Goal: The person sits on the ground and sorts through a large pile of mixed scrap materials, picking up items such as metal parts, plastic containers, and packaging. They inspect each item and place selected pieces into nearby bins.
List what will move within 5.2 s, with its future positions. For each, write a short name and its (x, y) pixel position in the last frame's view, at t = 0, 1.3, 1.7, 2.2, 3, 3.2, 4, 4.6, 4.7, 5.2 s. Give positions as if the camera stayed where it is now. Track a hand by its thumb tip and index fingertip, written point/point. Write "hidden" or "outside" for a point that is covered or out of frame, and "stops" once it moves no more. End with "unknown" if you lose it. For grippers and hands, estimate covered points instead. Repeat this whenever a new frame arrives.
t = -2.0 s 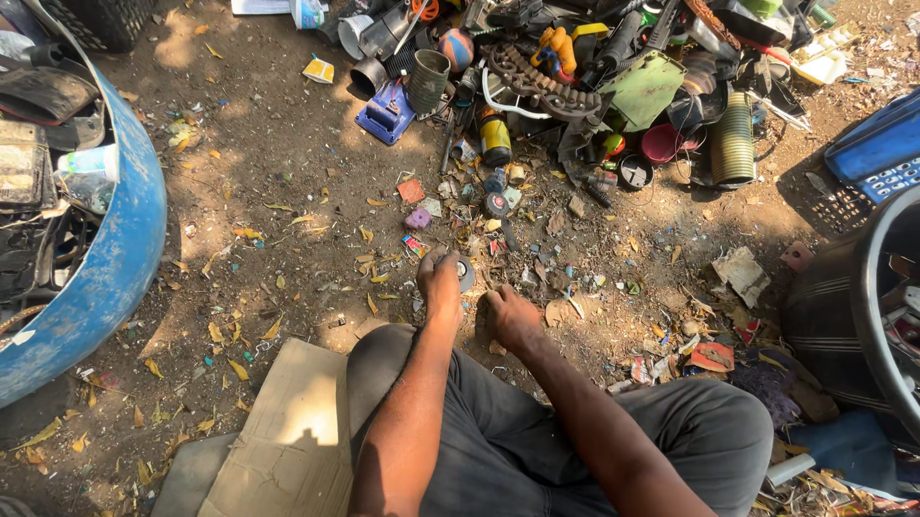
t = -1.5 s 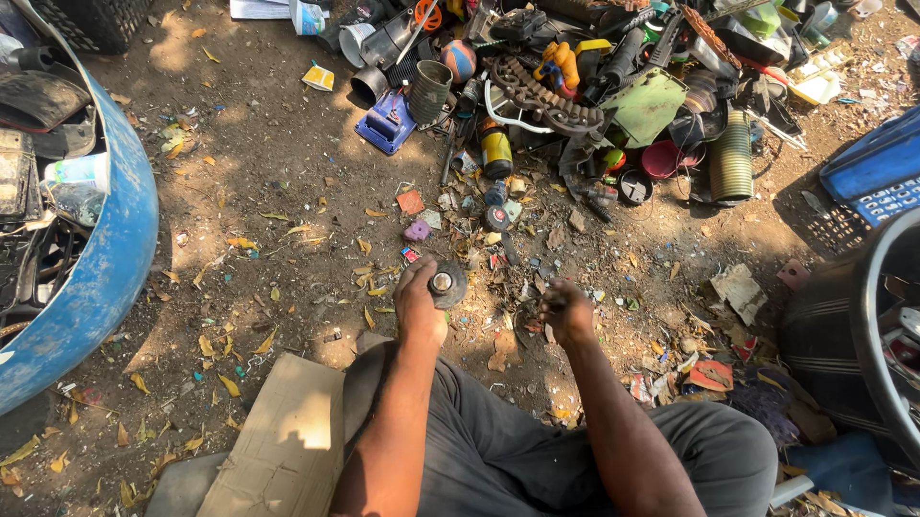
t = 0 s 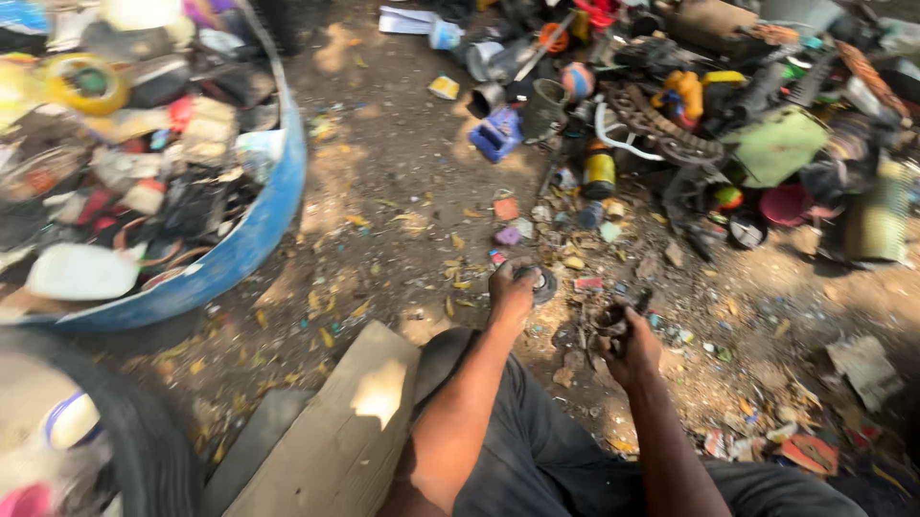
dark round plastic cap with metal centre: (539, 283) (638, 377) (897, 502) hidden hidden hidden hidden hidden hidden hidden
small dark flat strip: (640, 306) (676, 357) outside hidden hidden hidden hidden hidden hidden hidden
small green plastic piece: hidden hidden hidden (518, 346) (615, 370) (598, 374) hidden hidden hidden hidden
left hand: (535, 272)/(529, 262) (561, 311)/(561, 310) (559, 308)/(558, 310) (516, 287)/(518, 288) (575, 325)/(559, 308) (534, 292)/(529, 275) (584, 329)/(573, 333) (552, 328)/(554, 333) (555, 328)/(557, 333) (581, 284)/(588, 294)
right hand: (627, 310)/(615, 303) (671, 364)/(637, 353) outside/(916, 472) outside (595, 380)/(592, 357) (590, 384)/(585, 371) (600, 348)/(593, 345) (624, 335)/(622, 341) (640, 333)/(637, 336) (623, 301)/(619, 300)

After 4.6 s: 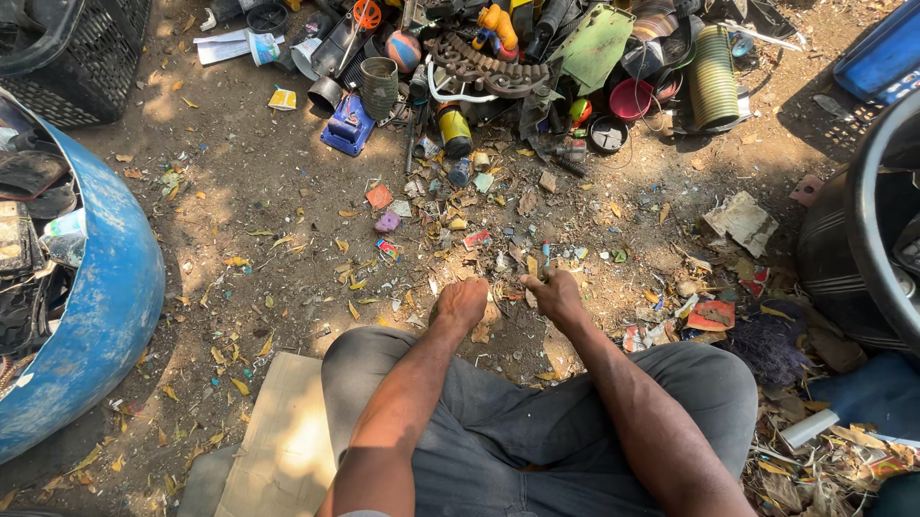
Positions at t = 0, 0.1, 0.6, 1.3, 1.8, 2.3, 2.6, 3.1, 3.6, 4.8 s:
light blue tube with red tip: hidden hidden hidden hidden (560, 262) (560, 262) (560, 262) (560, 262) (576, 250) (568, 249)
bunch of small tan scraps and sticks: hidden hidden (475, 262) (451, 239) (439, 238) (445, 255) (452, 250) (432, 239) (458, 240) (468, 266)
left hand: (467, 294)/(471, 298) (468, 293)/(471, 297) (464, 245)/(476, 252) (441, 230)/(453, 236) (430, 226)/(436, 228) (441, 238)/(446, 241) (454, 239)/(458, 240) (454, 247)/(449, 246) (477, 247)/(477, 254) (463, 240)/(479, 246)
right hand: (525, 279)/(529, 285) (540, 272)/(541, 275) (513, 247)/(513, 248) (513, 227)/(515, 227) (486, 333)/(464, 313) (517, 304)/(512, 299) (573, 262)/(576, 261) (521, 302)/(522, 302) (580, 260)/(588, 267) (528, 298)/(531, 299)

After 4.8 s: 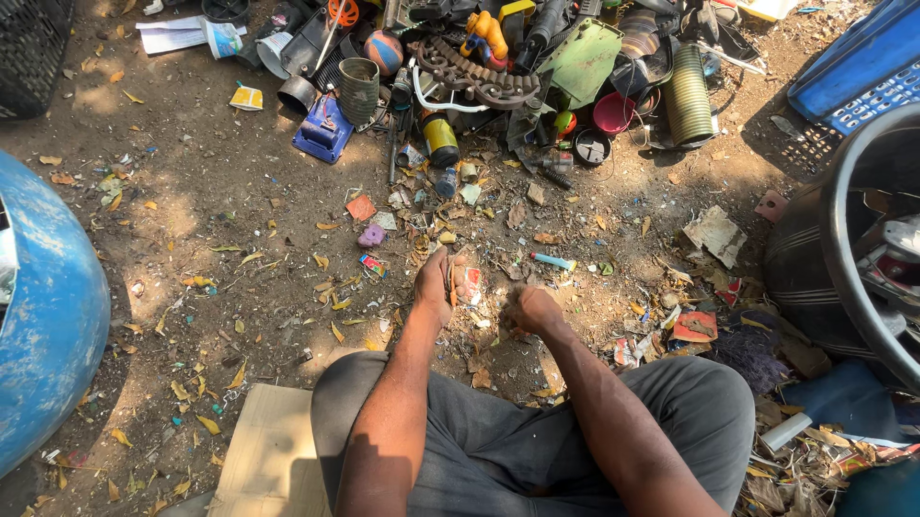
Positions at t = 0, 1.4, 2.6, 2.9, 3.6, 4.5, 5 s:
small green plastic piece: hidden (496, 279) (496, 299) (496, 305) outside outside hidden
light blue tube with red tip: (551, 261) (551, 261) (479, 297) (480, 311) outside hidden hidden
left hand: (444, 253)/(461, 258) (465, 289)/(459, 294) (467, 280)/(469, 281) (478, 285)/(477, 289) (463, 263)/(463, 263) outside (404, 226)/(402, 231)
right hand: (509, 309)/(512, 309) (486, 282)/(484, 286) (491, 285)/(493, 291) (492, 284)/(482, 281) outside/(46, 516) (593, 290)/(588, 280) (582, 284)/(580, 270)

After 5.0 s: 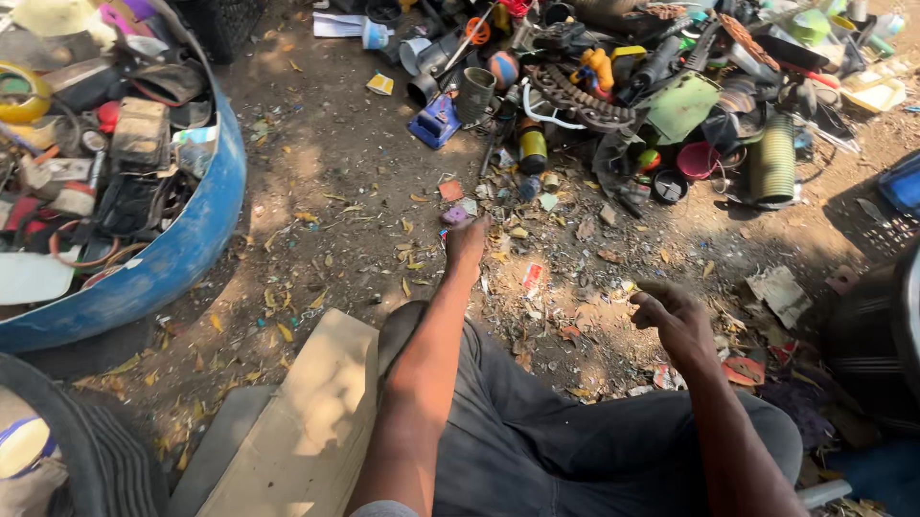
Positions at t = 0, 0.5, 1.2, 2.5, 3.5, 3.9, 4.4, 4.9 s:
left hand: (484, 220)/(480, 226) (601, 303)/(570, 288) (605, 278)/(577, 257) (492, 262)/(485, 262) (497, 281)/(488, 274) (491, 289)/(480, 277) (490, 290)/(479, 276) (500, 296)/(493, 279)
right hand: (642, 298)/(641, 288) (621, 273)/(625, 264) (671, 257)/(673, 250) (630, 363)/(617, 339) (627, 269)/(618, 245) (675, 334)/(678, 318) (705, 452)/(707, 422) (733, 444)/(747, 412)

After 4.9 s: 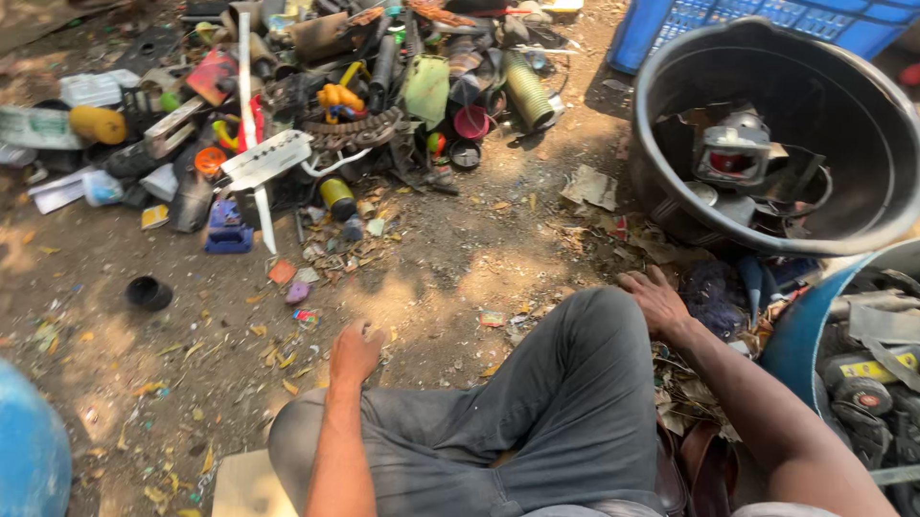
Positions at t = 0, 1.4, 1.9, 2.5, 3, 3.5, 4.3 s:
large blue tub of mixed scrap: (26, 452) (26, 452) (26, 452) (26, 452) outside outside outside
left hand: (380, 328)/(366, 318) (92, 432)/(7, 444) outside (35, 503)/outside (54, 497)/(20, 470) outside outside
right hand: (622, 315)/(618, 283) (515, 264)/(507, 244) (504, 243)/(505, 227) (437, 278)/(434, 269) (437, 316)/(419, 290) (420, 309)/(406, 293) (418, 303)/(402, 282)

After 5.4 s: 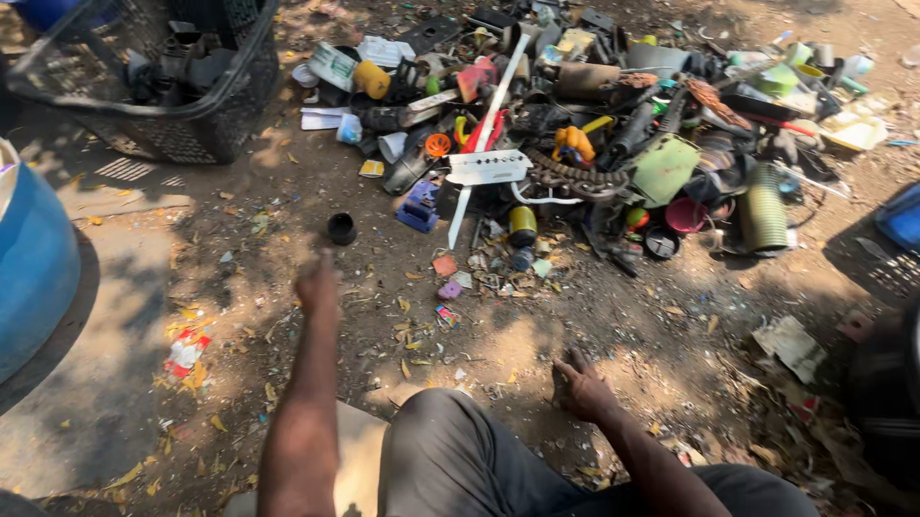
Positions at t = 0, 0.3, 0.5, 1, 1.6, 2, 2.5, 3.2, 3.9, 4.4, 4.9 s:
white plastic web-pattern grille: (543, 195) (543, 195) (543, 195) (543, 195) (543, 195) (558, 205) (575, 293) (557, 341) (472, 302) (471, 314) (469, 326)
dark ornate curved plastic piece: (578, 175) (578, 175) (578, 175) (578, 175) (578, 175) (581, 193) (579, 283) (615, 325) (606, 300) (572, 325) (588, 327)
olive green slotted plastic plate: hidden hidden hidden hidden hidden hidden hidden (564, 332) (564, 332) (579, 303) (669, 294)
orange plastic toy: (574, 142) (574, 142) (574, 142) (574, 142) (574, 142) (573, 154) (594, 246) (625, 292) stops
left hand: (318, 254)/(315, 257) (185, 229)/(134, 208) (429, 327)/(416, 307) (515, 335)/(511, 333) (536, 329)/(531, 327) (530, 320)/(524, 322) (519, 305)/(531, 325) (516, 335)/(520, 324) (446, 315)/(444, 309) (467, 322)/(430, 306) (533, 337)/(520, 322)
right hand: (556, 407)/(557, 363) (548, 409)/(550, 364) (545, 391)/(545, 362) (561, 372)/(560, 371) (575, 211)/(571, 182) (588, 230)/(581, 203) (608, 339)/(605, 313) (640, 354)/(638, 344) (638, 334)/(635, 320) (604, 350)/(618, 336) (646, 339)/(646, 335)

